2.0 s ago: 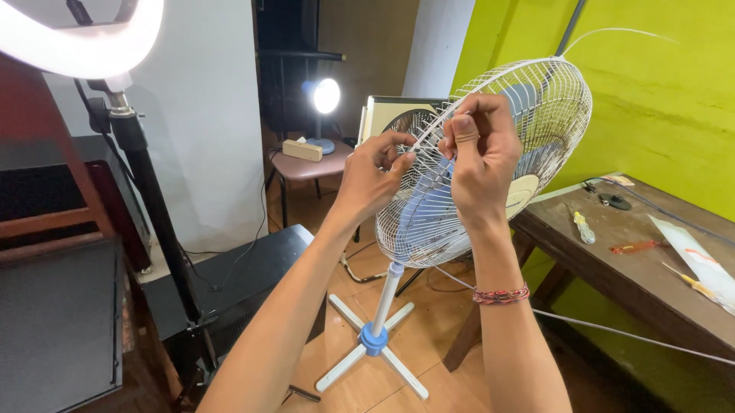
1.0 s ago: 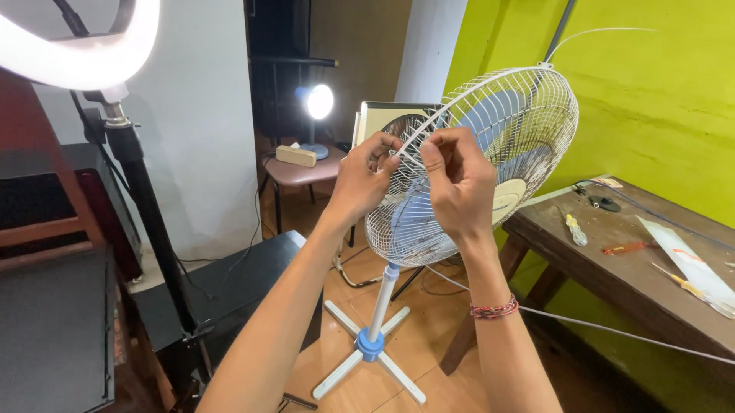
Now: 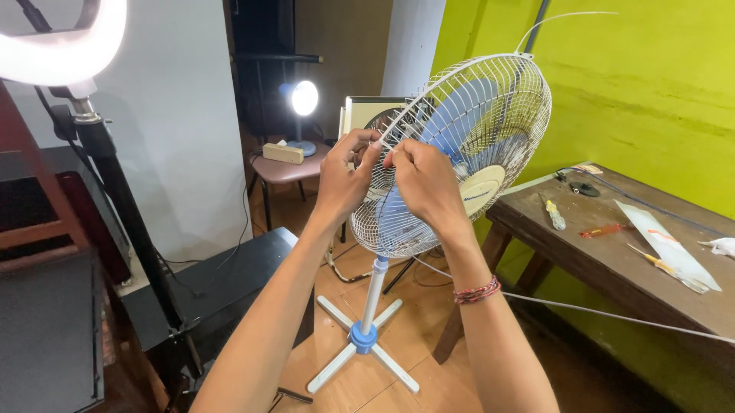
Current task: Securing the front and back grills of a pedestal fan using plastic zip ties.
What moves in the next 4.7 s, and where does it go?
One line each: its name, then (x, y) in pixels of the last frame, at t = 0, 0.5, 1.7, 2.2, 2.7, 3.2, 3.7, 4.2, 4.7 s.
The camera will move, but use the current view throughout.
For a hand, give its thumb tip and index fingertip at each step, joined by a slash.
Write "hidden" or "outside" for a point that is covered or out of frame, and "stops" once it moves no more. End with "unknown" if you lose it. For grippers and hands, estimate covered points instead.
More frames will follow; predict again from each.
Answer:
white and blue pedestal fan: (457, 157) (458, 156) (460, 164) (450, 157) (441, 163) (412, 154) (469, 153) (439, 148) (454, 159)
white zip tie: (385, 147) (384, 149) (411, 175) (332, 133) stops
left hand: (378, 143)/(383, 137) (380, 145)/(384, 143) (427, 177)/(379, 136) (423, 184)/(360, 132) (396, 195)/(349, 147) (349, 191)/(308, 141) (378, 162)/(362, 114) (355, 152)/(323, 119) (504, 245)/(504, 215)
right hand: (396, 155)/(385, 174) (389, 158)/(397, 187) (461, 215)/(458, 223) (457, 218)/(456, 232) (475, 231)/(444, 239) (472, 239)/(449, 241) (506, 251)/(499, 259) (462, 235)/(495, 248) (505, 238)/(570, 226)

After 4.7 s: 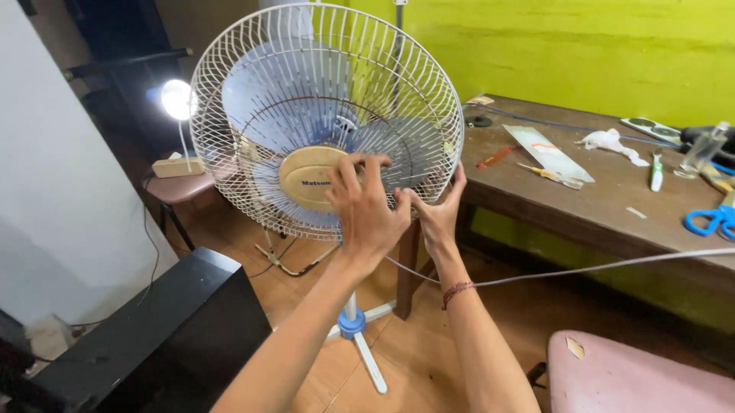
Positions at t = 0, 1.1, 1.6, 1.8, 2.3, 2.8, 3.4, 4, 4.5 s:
white and blue pedestal fan: (327, 124) (313, 113) (293, 118) (299, 121) (335, 139) (335, 145) (335, 144) (320, 133) (320, 133)
clear bag of zip ties: (548, 153) (548, 153) (548, 153) (548, 153) (548, 153) (548, 153) (565, 144) (454, 94) (302, 150)
left hand: (397, 198)/(386, 168) (387, 195)/(362, 166) (408, 177)/(407, 154) (427, 179)/(429, 167) (462, 219)/(464, 183) (455, 236)/(449, 207) (446, 235)/(447, 211) (448, 140)/(427, 127) (308, 115)/(324, 130)
right hand: (403, 190)/(460, 159) (357, 194)/(415, 168) (375, 199)/(404, 166) (392, 203)/(417, 167) (496, 193)/(514, 176) (534, 169)/(555, 171) (591, 163)/(603, 139) (554, 139)/(579, 110) (361, 190)/(392, 158)

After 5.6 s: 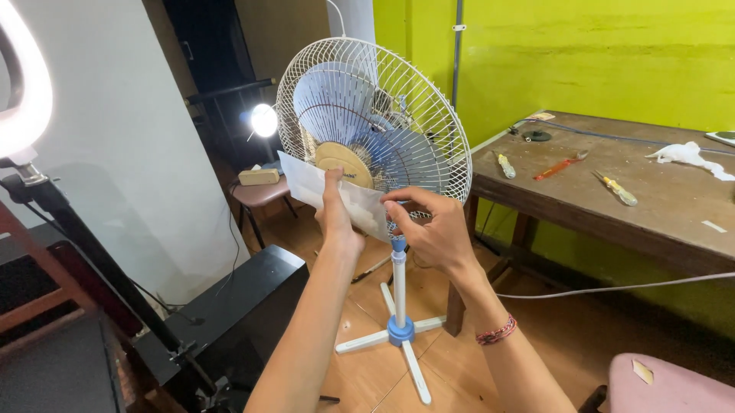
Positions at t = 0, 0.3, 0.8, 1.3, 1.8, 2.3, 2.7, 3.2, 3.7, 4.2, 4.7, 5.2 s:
clear bag of zip ties: (335, 195) (338, 195) (343, 185) (332, 184) (327, 170) (320, 169) (323, 147) (319, 140) (347, 130) (394, 124) (450, 119) (502, 126)
left hand: (347, 161)/(339, 193) (352, 161)/(337, 197) (378, 151)/(346, 190) (374, 163)/(327, 198) (377, 166)/(319, 184) (375, 173)/(310, 190) (358, 170)/(301, 170) (359, 162)/(299, 155) (377, 157)/(324, 137) (419, 153)/(365, 123) (481, 147)/(430, 117) (535, 152)/(487, 123)
right hand: (391, 204)/(382, 199) (394, 202)/(391, 196) (396, 199)/(400, 191) (383, 207)/(390, 202) (388, 202)/(390, 192) (372, 211)/(385, 212) (382, 207)/(386, 202) (382, 215)/(381, 206) (393, 215)/(393, 205) (418, 211)/(418, 204) (483, 203)/(480, 205) (531, 218)/(526, 213)

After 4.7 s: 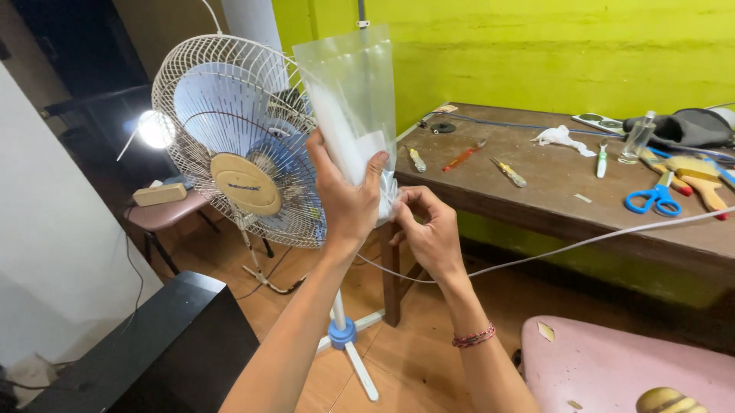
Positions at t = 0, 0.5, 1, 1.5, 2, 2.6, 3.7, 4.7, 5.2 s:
clear bag of zip ties: (350, 120) (400, 124) (434, 118) (434, 129) (438, 147) (485, 171) (513, 162) stops
white zip tie: hidden hidden hidden hidden (486, 186) (529, 190) (592, 153) (391, 199) (387, 201)
left hand: (383, 148)/(328, 120) (434, 149)/(387, 122) (453, 190)/(428, 145) (456, 198)/(439, 165) (466, 186)/(446, 174) (509, 181)/(497, 185) (530, 193)/(531, 183) (391, 191)/(403, 196) (378, 212)/(384, 202)
right hand: (394, 203)/(392, 205) (440, 212)/(436, 207) (465, 200)/(463, 190) (463, 207)/(464, 202) (509, 196)/(508, 197) (530, 193)/(538, 185) (615, 190)/(608, 183) (420, 200)/(424, 193) (395, 196)/(395, 196)

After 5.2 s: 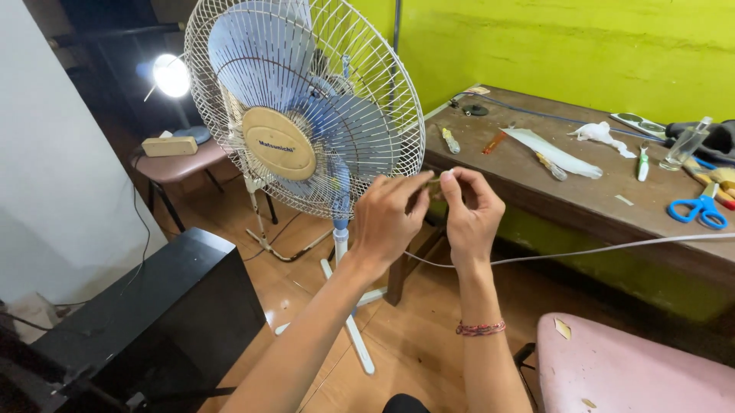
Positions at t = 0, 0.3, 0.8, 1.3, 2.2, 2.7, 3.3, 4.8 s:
white zip tie: (436, 178) (427, 147) (429, 156) (467, 141) (454, 130) (450, 127) (430, 127) (451, 117)
left hand: (425, 189)/(434, 179) (389, 163)/(377, 127) (386, 174)/(387, 146) (396, 158)/(398, 144) (398, 151)/(402, 145) (402, 152)/(405, 146) (403, 153)/(406, 147) (453, 136)/(455, 132)
right hand: (446, 174)/(445, 174) (432, 140)/(431, 144) (453, 141)/(448, 141) (512, 137)/(511, 141) (493, 122)/(495, 125) (486, 113)/(489, 118) (443, 112)/(448, 113) (449, 116)/(459, 104)

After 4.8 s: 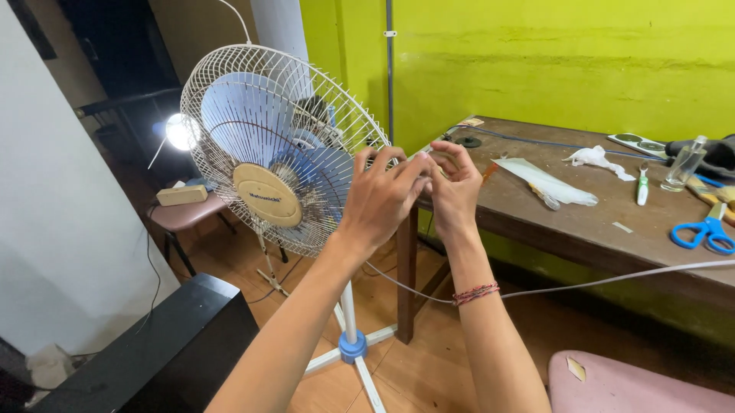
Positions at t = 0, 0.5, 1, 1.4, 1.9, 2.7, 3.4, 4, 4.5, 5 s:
white zip tie: (423, 158) (426, 153) (431, 157) (426, 157) (426, 165) (393, 177) (415, 163) (421, 160) (420, 160) (414, 164)
left hand: (424, 176)/(424, 173) (431, 154)/(426, 150) (433, 154)/(433, 152) (430, 149)/(431, 149) (423, 163)/(424, 162) (358, 193)/(357, 200) (418, 170)/(415, 171) (422, 165)/(425, 162) (421, 165)/(425, 164) (424, 166)/(418, 161)
right hand: (423, 156)/(432, 144) (433, 156)/(439, 149) (441, 154)/(445, 147) (422, 165)/(430, 149) (430, 165)/(438, 152) (424, 156)/(427, 151) (424, 152)/(429, 148) (426, 160)/(430, 152) (424, 162)/(430, 151) (417, 168)/(425, 147)

